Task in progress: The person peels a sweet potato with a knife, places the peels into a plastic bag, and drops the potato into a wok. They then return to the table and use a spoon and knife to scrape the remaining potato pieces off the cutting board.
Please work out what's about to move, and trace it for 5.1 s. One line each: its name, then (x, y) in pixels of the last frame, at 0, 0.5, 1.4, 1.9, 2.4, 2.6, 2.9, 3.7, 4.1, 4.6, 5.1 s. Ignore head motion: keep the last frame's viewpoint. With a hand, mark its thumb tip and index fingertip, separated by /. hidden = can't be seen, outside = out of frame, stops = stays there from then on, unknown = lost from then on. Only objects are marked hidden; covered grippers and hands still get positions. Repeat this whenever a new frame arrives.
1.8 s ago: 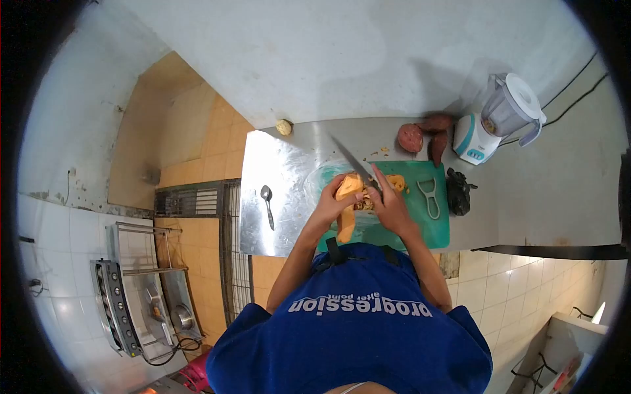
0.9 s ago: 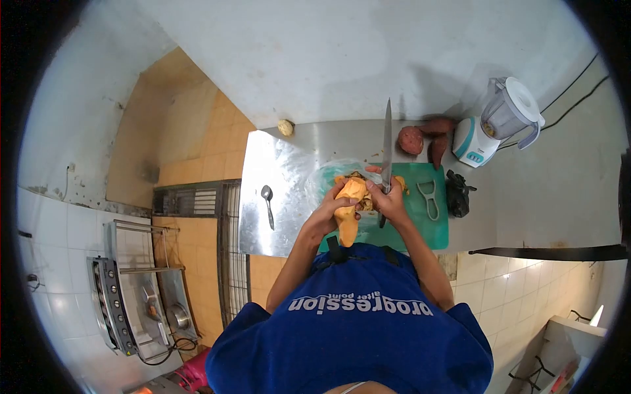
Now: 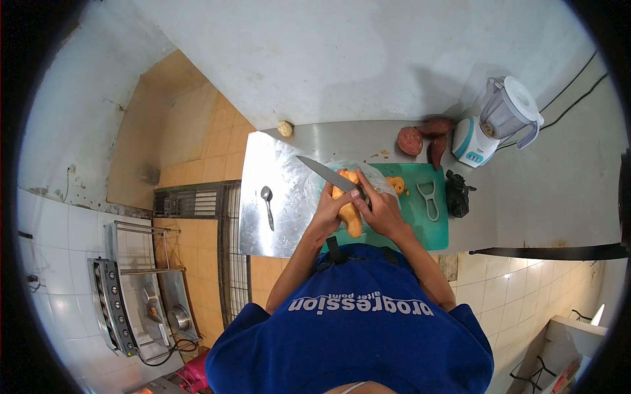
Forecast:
kitchen knife: (340, 181) (337, 181) (346, 175) (338, 183) (350, 176) (348, 177) (333, 194) (339, 186) (341, 186) (340, 186) (347, 177)

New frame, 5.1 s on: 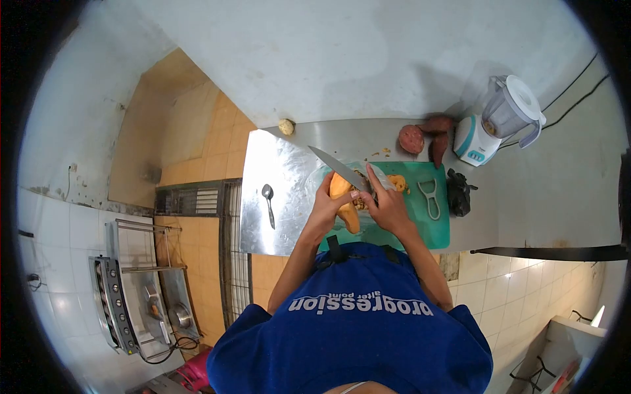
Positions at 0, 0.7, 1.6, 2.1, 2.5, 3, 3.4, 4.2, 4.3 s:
kitchen knife: (348, 175) (342, 184) (339, 181) (339, 184) (334, 187) (340, 183) stops
right hand: (362, 193)/(371, 163) (358, 200)/(362, 166) (357, 200)/(364, 166) (356, 199)/(362, 166) (356, 202)/(359, 171) (359, 198)/(363, 166) stops

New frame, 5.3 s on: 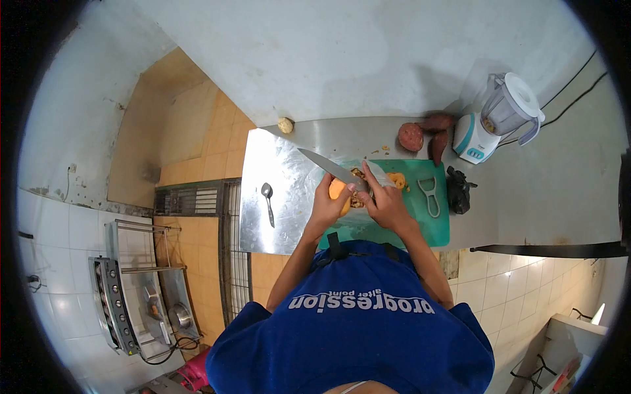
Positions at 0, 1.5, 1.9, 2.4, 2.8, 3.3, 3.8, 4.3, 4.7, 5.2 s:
long peeled sweet potato: (340, 195) (346, 193) (346, 189) (346, 194) (342, 200) (345, 205) (345, 199) (346, 208) (348, 199) (333, 198)
kitchen knife: (341, 174) (379, 168) (374, 167) (367, 165) (366, 161) (338, 180) (345, 176) (348, 172) (349, 172) (379, 174)
left hand: (355, 187)/(344, 167) (359, 200)/(346, 163) (356, 195)/(340, 159) (358, 196)/(346, 161) (349, 181)/(340, 174) (352, 187)/(349, 173) (344, 182)/(336, 169) (360, 199)/(352, 177) (350, 187)/(346, 171) (320, 171)/(336, 170)
right hand: (359, 194)/(365, 161) (359, 185)/(361, 182) (360, 184)/(362, 183) (360, 191)/(361, 185) (362, 187)/(370, 181) (356, 194)/(353, 167) (363, 190)/(362, 165) (360, 190)/(356, 166) (366, 189)/(363, 168) (379, 180)/(382, 158)

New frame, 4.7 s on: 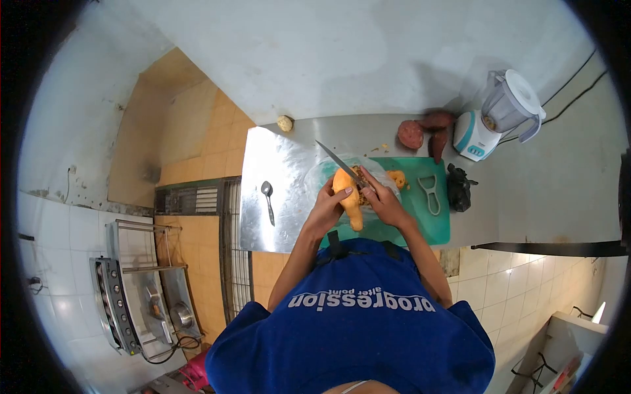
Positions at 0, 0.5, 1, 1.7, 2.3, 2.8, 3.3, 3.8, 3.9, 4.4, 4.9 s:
long peeled sweet potato: (347, 197) (332, 196) (306, 205) (288, 194) (320, 179) (327, 184) (355, 218) (344, 217) (340, 213) (299, 192) (299, 183)
kitchen knife: (348, 170) (379, 172) (361, 205) (315, 207) (340, 170) (346, 165) (346, 185) (329, 192) (331, 192) (350, 181) (350, 182)
left hand: (349, 185)/(346, 169) (319, 170)/(335, 169) (289, 186)/(305, 183) (269, 181)/(285, 168) (317, 195)/(306, 172) (340, 204)/(336, 174) (347, 233)/(351, 207) (338, 233)/(337, 212) (334, 231)/(334, 208) (316, 206)/(315, 185) (317, 197)/(299, 161)
right hand: (366, 187)/(362, 166) (379, 178)/(381, 156) (351, 213)/(360, 195) (318, 230)/(329, 204) (346, 186)/(343, 165) (357, 185)/(370, 155) (363, 209)/(378, 168) (357, 215)/(369, 170) (357, 214)/(373, 170) (361, 202)/(379, 162) (364, 202)/(382, 163)

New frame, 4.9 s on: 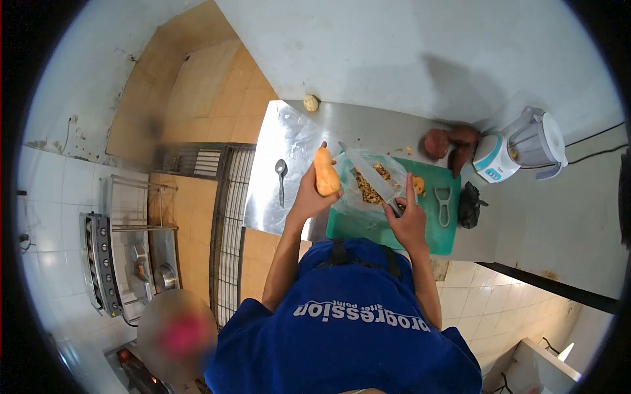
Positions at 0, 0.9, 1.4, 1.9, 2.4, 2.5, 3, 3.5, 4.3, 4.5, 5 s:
long peeled sweet potato: (325, 173) (311, 182) (302, 187) (329, 189) (323, 188) (320, 191) (315, 206) (325, 211) (387, 217) (390, 216) (373, 211)
kitchen knife: (377, 182) (379, 179) (378, 182) (369, 177) (390, 177) (390, 182) (425, 191) (431, 189) (425, 211) stops
left hand: (341, 191)/(328, 150) (324, 190)/(325, 163) (286, 187)/(308, 166) (337, 203)/(342, 177) (332, 192)/(330, 180) (324, 189)/(327, 180) (311, 196)/(324, 199) (331, 206)/(333, 204) (397, 214)/(393, 205) (402, 214)/(397, 203) (384, 208)/(380, 198)
right hand: (386, 205)/(413, 171) (384, 200)/(412, 168) (384, 198)/(407, 167) (378, 196)/(396, 163) (392, 199)/(415, 174) (397, 204)/(417, 183) (420, 210)/(439, 200) (421, 208)/(441, 195) (424, 208)/(435, 185) (417, 199)/(421, 175) (417, 183)/(422, 163)

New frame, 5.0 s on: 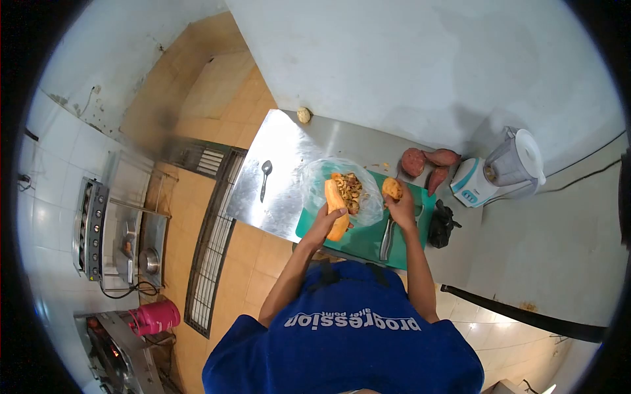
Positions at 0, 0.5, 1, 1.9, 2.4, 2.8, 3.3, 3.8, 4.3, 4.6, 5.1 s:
long peeled sweet potato: (335, 211) (303, 205) (249, 218) (164, 234) (134, 259) (129, 298) (129, 331) (128, 356) (138, 380) (141, 388) outside
short peeled sweet potato chunk: (392, 188) (351, 193) (277, 221) (190, 227) (142, 257) (130, 293) (129, 325) (125, 353) (137, 376) (135, 383) (137, 392)
left hand: (344, 207)/(346, 201) (309, 201)/(313, 198) (258, 221)/(258, 206) (168, 240)/(170, 216) (135, 261)/(134, 247) (125, 294)/(130, 287) (126, 331)/(128, 323) (124, 356)/(126, 349) (136, 381)/(137, 375) (139, 388)/(140, 383) outside/(136, 392)
right hand: (387, 195)/(394, 177) (364, 186)/(355, 173) (279, 209)/(277, 205) (195, 216)/(193, 214) (142, 245)/(140, 245) (130, 282)/(128, 284) (125, 318)/(129, 316) (125, 353)/(124, 347) (136, 375)/(137, 371) (133, 382)/(134, 378) outside/(136, 388)

